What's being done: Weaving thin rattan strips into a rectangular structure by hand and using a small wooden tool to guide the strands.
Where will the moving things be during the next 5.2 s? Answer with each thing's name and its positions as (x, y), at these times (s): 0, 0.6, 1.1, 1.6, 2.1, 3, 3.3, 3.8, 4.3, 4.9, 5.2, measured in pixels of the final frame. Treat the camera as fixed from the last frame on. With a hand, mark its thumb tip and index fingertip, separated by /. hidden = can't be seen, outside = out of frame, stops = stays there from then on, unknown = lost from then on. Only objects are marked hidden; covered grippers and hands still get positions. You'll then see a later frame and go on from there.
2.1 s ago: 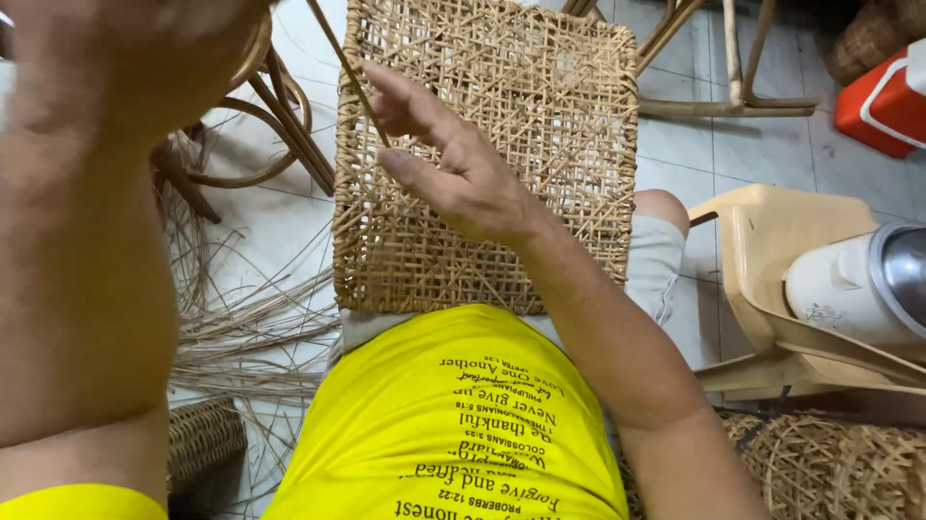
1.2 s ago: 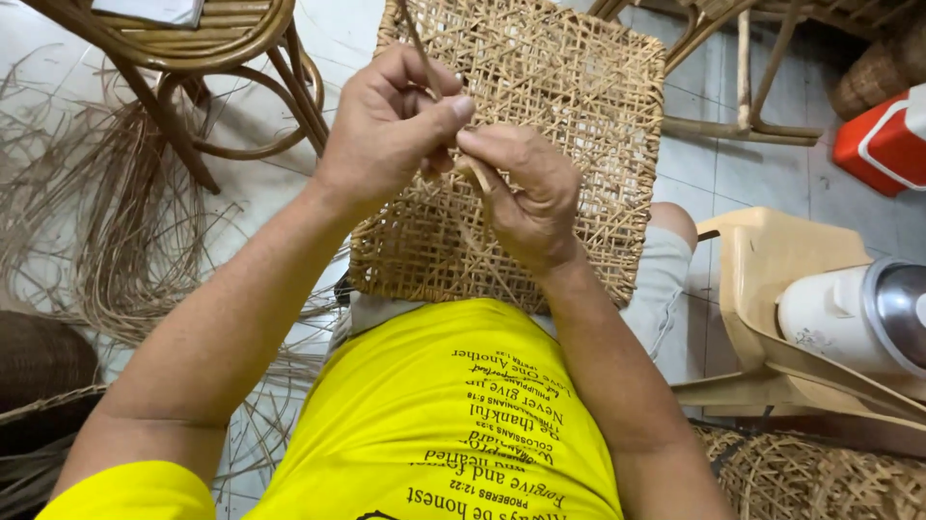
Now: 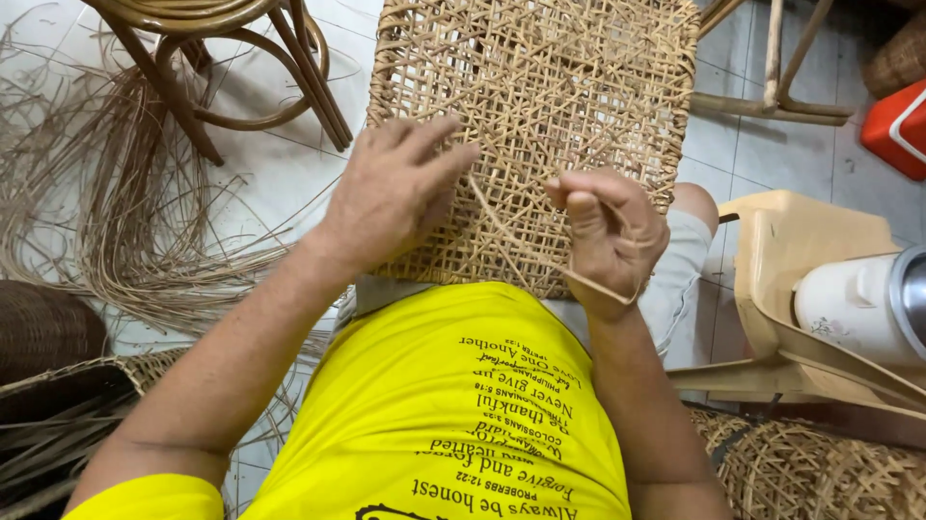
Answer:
thin rattan strip: (564, 270) (528, 289) (543, 265) (531, 226) (527, 248) (528, 282) (523, 278) (534, 273) (532, 251) (529, 287) (526, 293)
left hand: (446, 176)/(477, 143) (457, 247)/(474, 232) (452, 248)/(474, 234) (436, 151)/(431, 149) (437, 177)/(438, 186) (455, 241)/(458, 238) (459, 240)/(464, 239) (473, 245)/(480, 234) (423, 185)/(415, 132) (440, 188)/(444, 187) (446, 208)/(444, 208)
right hand: (581, 198)/(565, 184) (531, 196)/(518, 188) (536, 165)/(522, 160) (528, 182)/(518, 170) (523, 177)/(513, 172) (525, 179)/(509, 172) (516, 169)/(495, 167) (517, 154)/(503, 148) (527, 167)/(512, 162) (498, 186)/(490, 178) (499, 187)/(489, 178)

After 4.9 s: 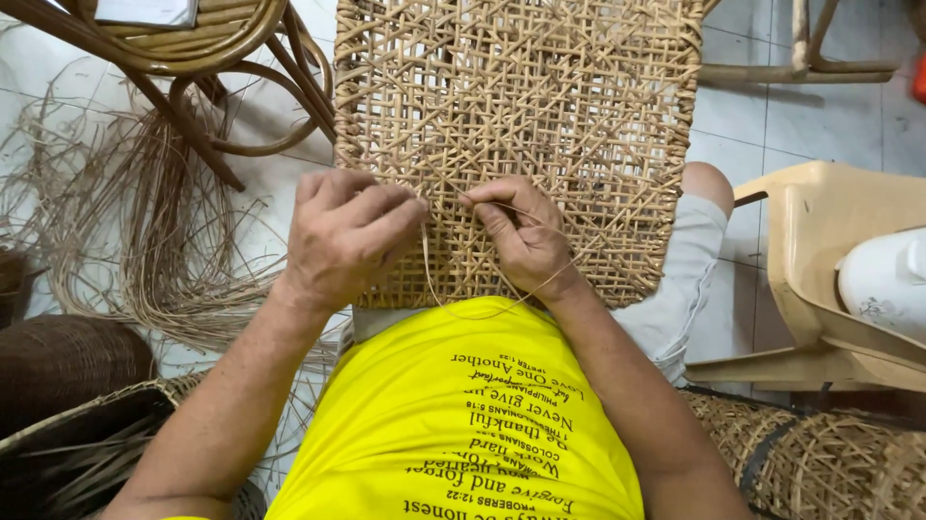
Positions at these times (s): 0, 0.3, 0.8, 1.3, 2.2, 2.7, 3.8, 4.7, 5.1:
thin rattan strip: (518, 302) (515, 309) (511, 309) (508, 304) (505, 302) (508, 305) (510, 307) (509, 306) (499, 277)
left hand: (418, 209)/(422, 208) (424, 230)/(423, 229) (426, 231)/(427, 230) (420, 224)/(425, 224) (424, 215)/(424, 215) (436, 232)/(430, 239) (439, 233)/(434, 237) (439, 234)/(434, 238) (401, 155)/(404, 176)

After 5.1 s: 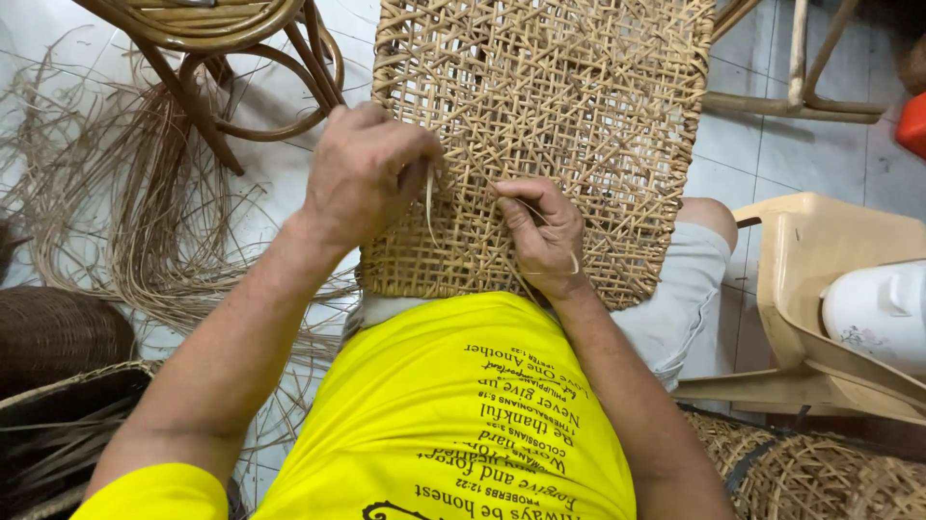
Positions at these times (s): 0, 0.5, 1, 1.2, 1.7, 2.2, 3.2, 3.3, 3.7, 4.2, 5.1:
thin rattan strip: (514, 272) (504, 267) (490, 257) (491, 258) (512, 287) (522, 306) (530, 302) (530, 304) (527, 303) (527, 305) (518, 297)
left hand: (427, 144)/(429, 165) (425, 132)/(421, 132) (418, 127)/(411, 126) (418, 127)/(409, 126) (437, 173)/(438, 178) (448, 240)/(444, 241) (454, 235)/(445, 232) (454, 239)/(446, 235) (455, 240)/(448, 237) (452, 239)/(444, 238) (443, 223)/(443, 227)
right hand: (503, 197)/(497, 188) (501, 201)/(496, 191) (501, 201)/(497, 190) (501, 201)/(496, 190) (501, 199)/(498, 188) (501, 196)/(495, 189) (517, 188)/(513, 179) (516, 188)/(512, 179) (515, 187)/(508, 178) stops

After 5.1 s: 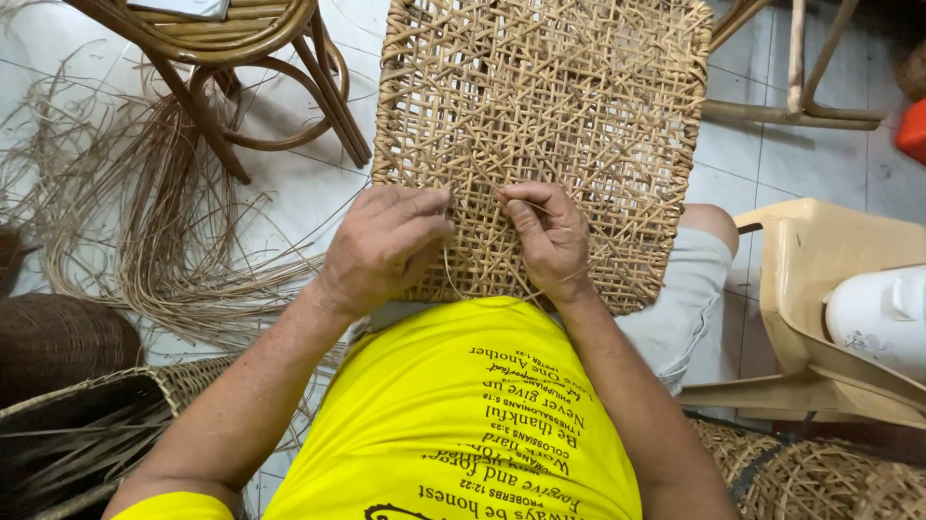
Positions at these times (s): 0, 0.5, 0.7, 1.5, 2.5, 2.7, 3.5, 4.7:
thin rattan strip: (521, 300) (520, 295) (522, 303) (519, 294) (519, 288) (518, 286) (515, 290) (549, 251)
left hand: (448, 228)/(448, 232) (446, 222)/(445, 226) (446, 242)/(444, 242) (441, 201)/(434, 176) (419, 191)/(420, 180) (421, 189)/(419, 173) (433, 200)/(436, 195) (437, 236)/(466, 221)
right hand: (512, 196)/(507, 186) (514, 198)/(507, 188) (512, 198)/(505, 188) (512, 198)/(505, 188) (513, 199)/(505, 191) (511, 201)/(504, 192) (507, 207)/(500, 198) (504, 146)/(481, 155)

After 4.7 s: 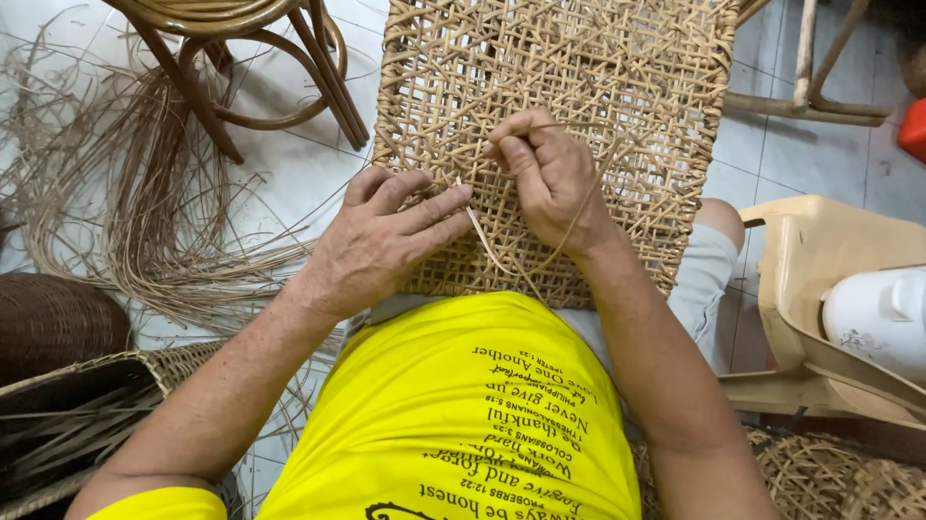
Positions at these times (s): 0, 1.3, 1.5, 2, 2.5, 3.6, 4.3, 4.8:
thin rattan strip: (558, 248) (521, 284) (520, 277) (494, 282) (482, 278) (430, 278) (427, 202) (432, 121)
left hand: (440, 229)/(472, 214) (436, 217)/(444, 217) (424, 166)/(435, 154) (449, 157)/(428, 142) (434, 167)/(438, 148) (406, 156)/(415, 126) (391, 47)/(384, 55) (445, 213)/(452, 145)
right hand: (515, 136)/(490, 145) (495, 190)/(481, 182) (498, 191)/(482, 181) (497, 201)/(483, 187) (489, 198)/(473, 192) (464, 184)/(448, 175) (455, 168)/(452, 155) (460, 163)/(450, 144)

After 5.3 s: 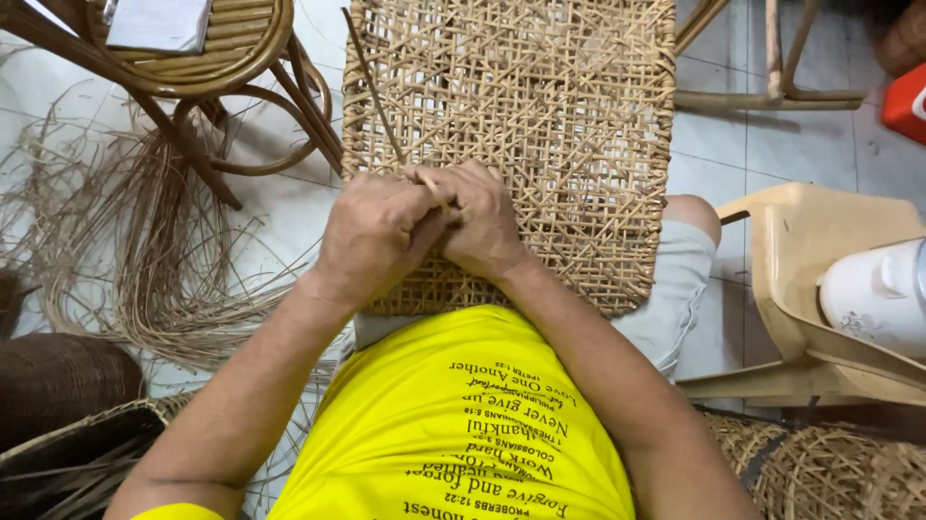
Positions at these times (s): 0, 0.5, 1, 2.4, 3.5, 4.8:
thin rattan strip: (402, 159) (400, 152) (395, 140) (379, 136) stops
left hand: (440, 211)/(445, 206) (399, 91)/(378, 95) (343, 36)/(318, 81) (354, 79)/(338, 105) (350, 62)/(336, 93) (359, 76)/(339, 102)
right hand: (424, 208)/(410, 175) (414, 187)/(408, 173) (425, 197)/(419, 184) (431, 199)/(421, 188) (453, 194)/(434, 189) (466, 192)/(449, 186)

